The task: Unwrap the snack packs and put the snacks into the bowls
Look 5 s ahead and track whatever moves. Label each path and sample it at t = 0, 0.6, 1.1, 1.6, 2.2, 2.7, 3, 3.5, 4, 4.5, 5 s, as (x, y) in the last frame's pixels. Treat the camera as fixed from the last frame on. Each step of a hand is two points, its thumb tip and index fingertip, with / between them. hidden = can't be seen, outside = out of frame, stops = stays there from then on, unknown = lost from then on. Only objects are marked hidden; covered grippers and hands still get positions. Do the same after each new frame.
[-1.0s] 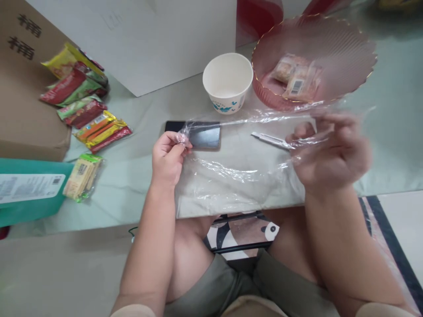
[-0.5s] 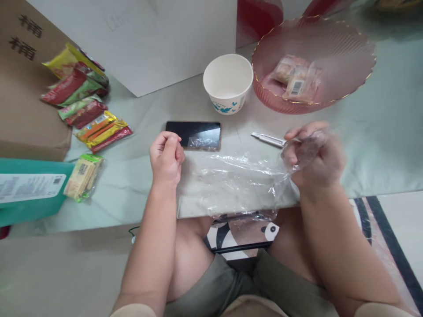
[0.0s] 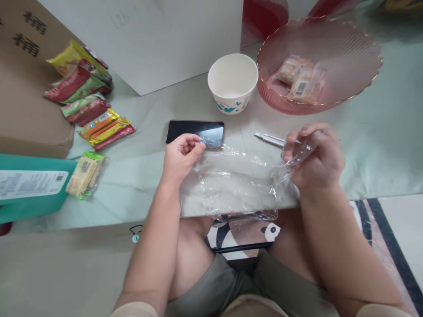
clear plastic wrap: (245, 180) (234, 161) (252, 172) (238, 173) (249, 146) (242, 171) (254, 167) (235, 161) (221, 178) (235, 194) (236, 167)
left hand: (207, 145)/(201, 143) (163, 125)/(161, 131) (210, 154)/(200, 137) (175, 137)/(166, 137) (193, 138)/(189, 140) (187, 140)/(181, 147) (177, 139)/(182, 153) (182, 154)/(175, 142) (188, 157)/(189, 153) (204, 159)/(198, 144) (183, 130)/(222, 135)
right hand: (302, 131)/(304, 138) (280, 139)/(279, 134) (316, 132)/(328, 126) (265, 167)/(268, 160) (286, 132)/(281, 135) (288, 144)/(290, 153) (318, 136)/(309, 142) (290, 137)/(291, 128) (273, 202)/(240, 182) (267, 189)/(236, 152) (255, 161)/(249, 156)

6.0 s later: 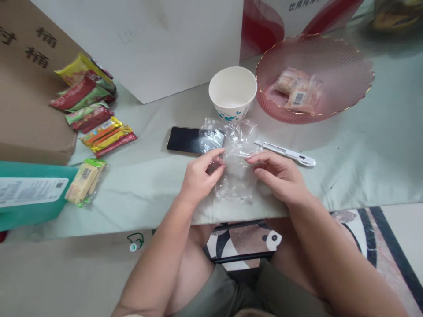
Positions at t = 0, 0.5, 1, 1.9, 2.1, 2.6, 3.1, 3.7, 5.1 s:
clear plastic wrap: (233, 160) (232, 166) (234, 170) (235, 168) (235, 168) (238, 163) (236, 161) (236, 173) (238, 182)
left hand: (221, 166)/(226, 153) (211, 157)/(205, 163) (229, 161)/(213, 146) (229, 163)/(226, 162) (227, 159)/(225, 160) (236, 175)/(234, 156) (230, 165)/(224, 167) (236, 167)/(223, 167) (221, 162)/(218, 158)
right hand: (253, 170)/(246, 164) (264, 161)/(263, 140) (248, 169)/(251, 140) (246, 169)/(249, 168) (247, 169)/(247, 164) (246, 167)/(243, 161) (241, 175)/(240, 156) (246, 172)/(241, 175) (246, 171)/(241, 173)

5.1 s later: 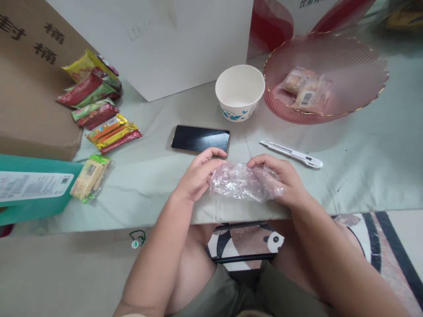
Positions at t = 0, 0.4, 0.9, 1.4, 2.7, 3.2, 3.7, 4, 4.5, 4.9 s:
clear plastic wrap: (243, 181) (241, 184) (247, 186) (234, 183) (269, 70) hidden hidden hidden hidden hidden
bundle of yellow, orange and red snack bars: (114, 134) (114, 134) (114, 134) (114, 134) (114, 134) (114, 134) (114, 134) (118, 139) (157, 109) (225, 163)
clear plastic wrap: hidden hidden hidden hidden hidden hidden hidden (114, 140) (147, 111) (224, 163)
left hand: (227, 161)/(223, 157) (231, 167)/(222, 158) (231, 171)/(229, 162) (226, 163)/(227, 160) (189, 158)/(192, 165) (181, 158)/(184, 164) (163, 158)/(164, 163) (154, 161)/(152, 168) (128, 158)/(129, 168) (207, 164)/(214, 157)
right hand: (252, 170)/(247, 172) (253, 170)/(246, 169) (262, 167)/(250, 156) (243, 180)/(236, 172) (259, 78)/(254, 69) (213, 68)/(216, 78) unknown

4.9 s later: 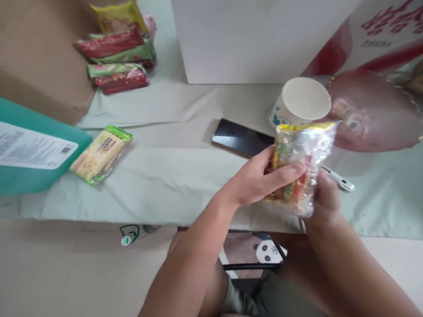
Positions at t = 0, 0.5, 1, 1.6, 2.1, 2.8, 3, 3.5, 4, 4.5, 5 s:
bundle of yellow, orange and red snack bars: (299, 167) (311, 153) (292, 153) (301, 150) (282, 145) (294, 172) (291, 177) (263, 180) (268, 196) (263, 190) (263, 189)
clear plastic wrap: (304, 167) (318, 154) (297, 152) (308, 149) (287, 143) (295, 169) (292, 174) (266, 181) (270, 198) (265, 192) (265, 192)
white utility knife: (338, 179) (320, 166) (336, 166) (305, 167) (308, 155) (345, 165) stops
left hand: (304, 166)/(296, 160) (329, 151)/(308, 143) (306, 155)/(286, 138) (314, 163)/(299, 136) (297, 159)/(270, 125) (277, 162)/(278, 166) (270, 157)/(268, 161) (230, 174)/(229, 181) (221, 206)/(219, 211) (215, 197)/(217, 195) (219, 198)/(218, 193)
right hand: (314, 170)/(284, 155) (328, 169)/(330, 158) (353, 170)/(323, 164) (329, 175)/(305, 181) (327, 168)/(317, 160) (319, 185)/(305, 174) (321, 185)/(306, 178) (299, 185)/(302, 187) (313, 201)/(309, 202) (311, 193)/(305, 193) (310, 192)/(305, 192)

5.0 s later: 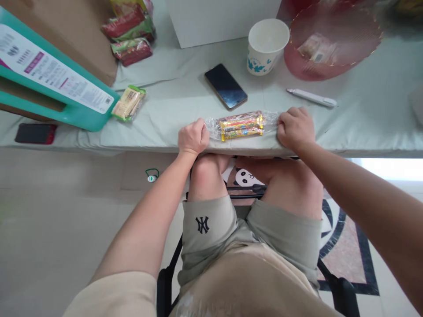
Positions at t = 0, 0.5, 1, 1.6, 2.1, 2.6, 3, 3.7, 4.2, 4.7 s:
bundle of yellow, orange and red snack bars: (241, 126) (241, 126) (241, 125) (244, 126) (244, 129) (240, 130) (239, 130) (243, 130) (233, 132) (239, 139)
clear plastic wrap: (241, 126) (241, 126) (241, 126) (242, 128) (240, 131) (236, 120) (232, 128) (237, 133) (235, 135) (230, 133)
left hand: (204, 130)/(205, 130) (205, 130)/(205, 131) (206, 129)/(203, 121) (196, 105)/(198, 115) (203, 108)/(202, 114) (202, 105)/(203, 113) (201, 109)/(203, 114) (202, 111)/(202, 114) (202, 110)/(203, 115) (199, 109)/(200, 114)
right hand: (279, 124)/(276, 127) (279, 124)/(276, 126) (279, 123)/(276, 125) (295, 128)/(291, 128) (272, 116)/(269, 117) (253, 120)/(246, 111) (248, 128)/(243, 124) (247, 144)/(244, 142) (243, 138)/(235, 124) (244, 140)/(236, 132)

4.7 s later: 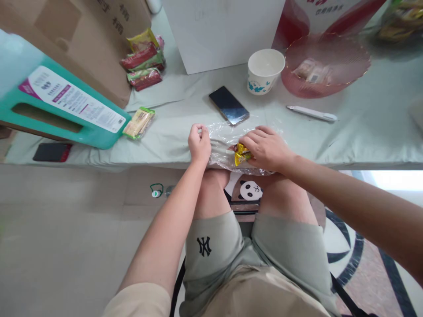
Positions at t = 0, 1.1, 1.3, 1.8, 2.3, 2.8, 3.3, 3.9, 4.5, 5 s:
bundle of yellow, orange and red snack bars: (243, 153) (351, 31) (328, 58) stops
clear plastic wrap: (235, 148) (248, 149) (248, 151) (237, 145) (242, 147) (243, 150) (244, 146) (253, 147) (257, 158) (267, 162)
left hand: (204, 126)/(206, 131) (206, 127)/(206, 129) (207, 128)/(207, 131) (198, 128)/(193, 124) (218, 177)/(223, 169) (206, 161)/(212, 161) (201, 159)/(204, 159) (219, 143)/(219, 137) (217, 145)/(214, 146) (227, 149)/(228, 147)
right hand: (249, 155)/(241, 147) (341, 36)/(369, 6) (297, 106)/(296, 90) (279, 134)/(277, 120) (282, 134)/(278, 125) (290, 159)/(280, 142) (290, 158)/(291, 159) (297, 153)/(296, 155) (310, 167)/(308, 167) (324, 180)/(323, 181)

